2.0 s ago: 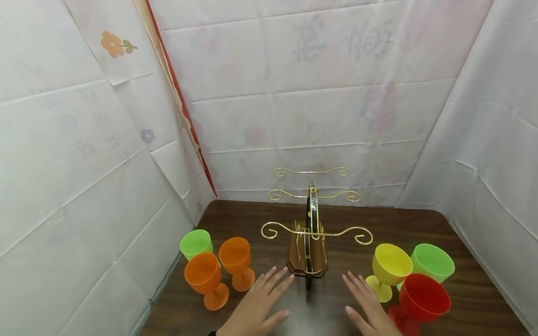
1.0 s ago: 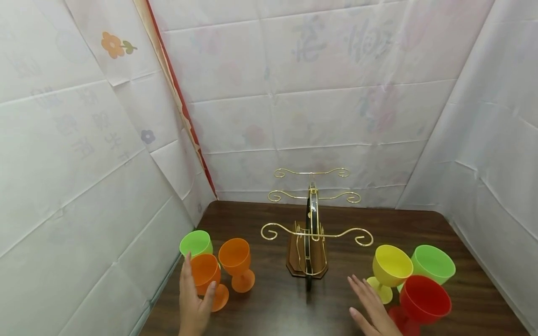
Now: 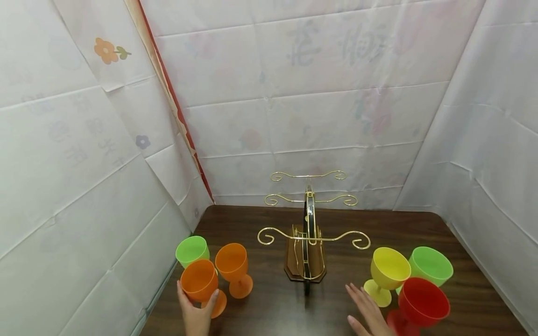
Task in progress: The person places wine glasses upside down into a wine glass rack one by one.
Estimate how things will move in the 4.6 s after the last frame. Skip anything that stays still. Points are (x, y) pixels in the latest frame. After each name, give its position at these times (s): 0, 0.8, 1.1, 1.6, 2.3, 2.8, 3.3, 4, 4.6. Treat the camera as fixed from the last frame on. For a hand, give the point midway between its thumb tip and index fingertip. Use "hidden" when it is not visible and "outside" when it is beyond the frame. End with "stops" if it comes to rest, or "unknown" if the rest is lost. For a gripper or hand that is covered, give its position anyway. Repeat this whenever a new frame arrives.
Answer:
orange plastic wine glass: (203, 287) (192, 289) (190, 288) (220, 287) (291, 299) (317, 304) (324, 306) (322, 314) (318, 308)
left hand: (187, 286) (184, 287) (183, 286) (215, 288) (283, 300) (310, 301) (309, 300) (291, 292) (299, 312)
right hand: (339, 302) (339, 304) (339, 303) (340, 303) (334, 305) (324, 301) (321, 302) (317, 314) outside

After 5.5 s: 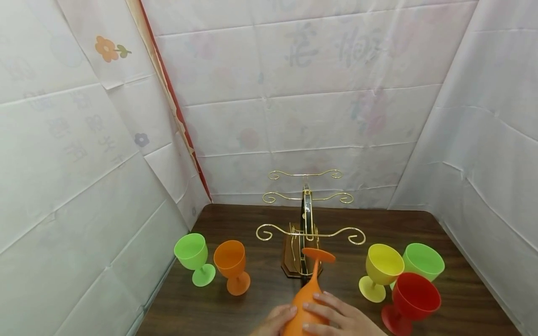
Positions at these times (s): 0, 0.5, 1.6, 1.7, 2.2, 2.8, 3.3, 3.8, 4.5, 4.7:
orange plastic wine glass: (309, 299) (306, 296) (317, 306) (317, 306) (305, 306) (279, 288) (266, 276) (260, 268) (255, 254) (256, 252)
left hand: (300, 312) (295, 303) (302, 309) (302, 310) (296, 306) (275, 294) (261, 283) (255, 276) (251, 261) (253, 259)
right hand: outside (323, 302) (312, 316) unknown

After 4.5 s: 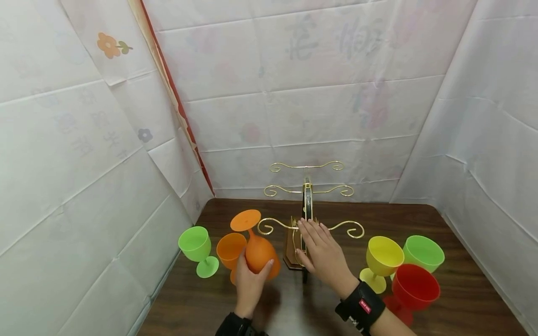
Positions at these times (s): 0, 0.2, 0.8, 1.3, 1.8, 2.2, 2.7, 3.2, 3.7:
orange plastic wine glass: (256, 245) (257, 244) (272, 245) (271, 241) (269, 246) stops
left hand: (253, 253) (254, 252) (267, 253) (266, 250) (265, 254) (267, 258) (265, 258) (238, 264) (219, 258)

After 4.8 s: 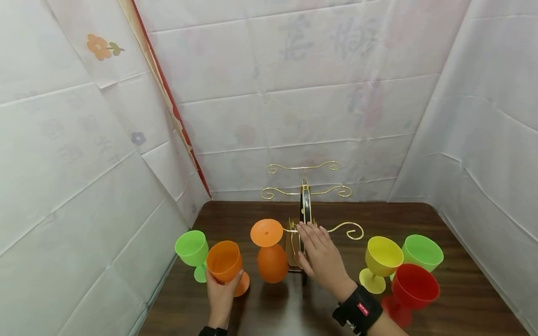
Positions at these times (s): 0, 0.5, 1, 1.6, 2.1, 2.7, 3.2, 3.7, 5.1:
orange plastic wine glass: (227, 268) (231, 285) (247, 297) (280, 296) (307, 300) (308, 307) (314, 302) (313, 302) (304, 294)
left hand: (221, 266) (227, 288) (243, 300) (275, 296) (300, 299) (283, 293) (286, 294) (295, 308) (291, 304)
right hand: (292, 240) (293, 241) (297, 246) (308, 282) (306, 300) (306, 307) (304, 332) outside (309, 306)

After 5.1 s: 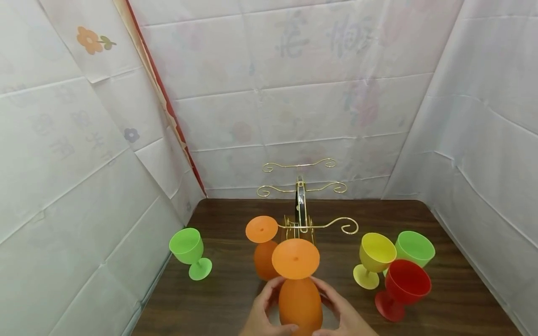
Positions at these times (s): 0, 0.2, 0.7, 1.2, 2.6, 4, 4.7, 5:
orange plastic wine glass: (298, 289) (302, 291) (305, 294) (299, 294) (226, 244) (261, 207) (272, 204) (272, 203)
left hand: (286, 299) (289, 302) (289, 303) (288, 303) (222, 259) (248, 223) (256, 218) (256, 217)
right hand: (304, 301) (300, 303) (301, 305) (295, 304) (282, 240) stops

